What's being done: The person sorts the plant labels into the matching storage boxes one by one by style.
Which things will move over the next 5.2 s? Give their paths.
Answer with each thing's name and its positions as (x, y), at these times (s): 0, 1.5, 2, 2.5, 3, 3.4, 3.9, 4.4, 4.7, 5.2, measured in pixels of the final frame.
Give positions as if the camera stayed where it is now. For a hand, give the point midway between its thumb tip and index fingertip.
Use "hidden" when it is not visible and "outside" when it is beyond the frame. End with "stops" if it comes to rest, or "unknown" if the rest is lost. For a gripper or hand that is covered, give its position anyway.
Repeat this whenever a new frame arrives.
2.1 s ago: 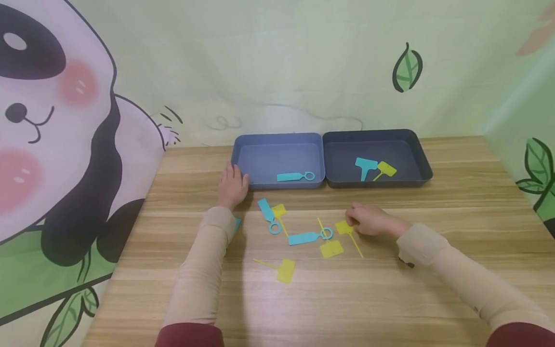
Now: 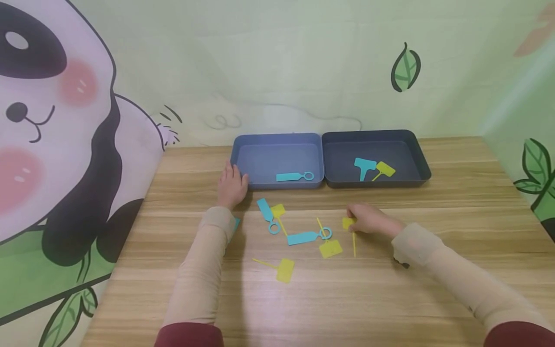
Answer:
yellow T-shaped plant label: (350, 226) (352, 223) (355, 225) (356, 214) (358, 193) (364, 169) (366, 155) (358, 157) (356, 161) (350, 168)
right hand: (341, 220) (343, 218) (346, 215) (351, 204) (357, 193) (362, 173) (365, 158) (359, 159) (356, 160) (350, 162)

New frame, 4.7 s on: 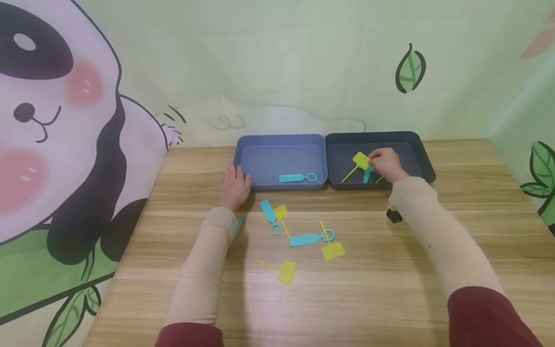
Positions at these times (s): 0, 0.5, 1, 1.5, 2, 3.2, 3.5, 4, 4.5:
right hand: (359, 161) (354, 163) (356, 167) (356, 160) (350, 158) (310, 222) (308, 232) stops

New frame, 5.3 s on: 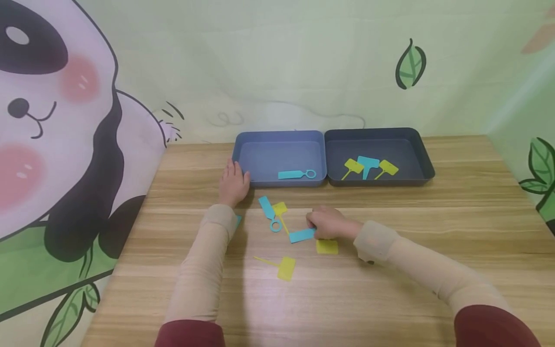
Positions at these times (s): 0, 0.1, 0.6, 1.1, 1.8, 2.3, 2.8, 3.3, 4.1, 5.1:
teal ring-ended plant label: (310, 233) (310, 233) (311, 233) (312, 235) (318, 216) (320, 204) (318, 186) (311, 167) (309, 162) (306, 163)
right hand: (311, 227) (311, 227) (310, 227) (312, 230) (317, 214) (318, 203) (315, 186) (308, 167) (306, 155) (304, 161)

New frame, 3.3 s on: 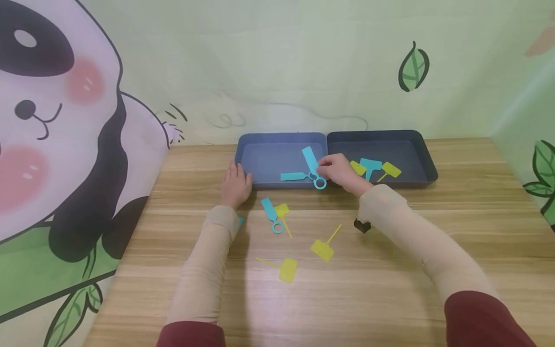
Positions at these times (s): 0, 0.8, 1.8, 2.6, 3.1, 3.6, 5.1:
teal ring-ended plant label: (314, 169) (312, 164) (309, 164) (302, 164) stops
right hand: (310, 169) (309, 157) (306, 162) (299, 166) (304, 172) (319, 203) (332, 224)

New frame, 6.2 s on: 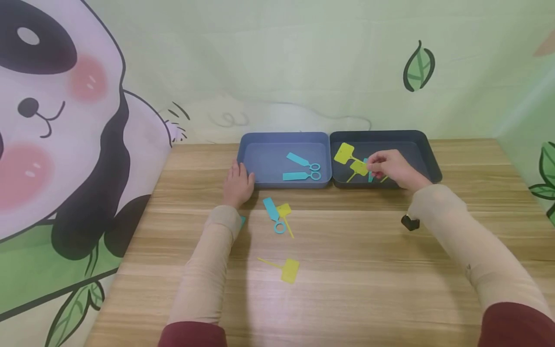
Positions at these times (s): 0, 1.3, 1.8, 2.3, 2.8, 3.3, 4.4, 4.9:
yellow T-shaped plant label: (348, 155) (358, 156) (356, 163) stops
right hand: (357, 167) (368, 160) (368, 168) (368, 167) (344, 156) (312, 197) (273, 258) (278, 251)

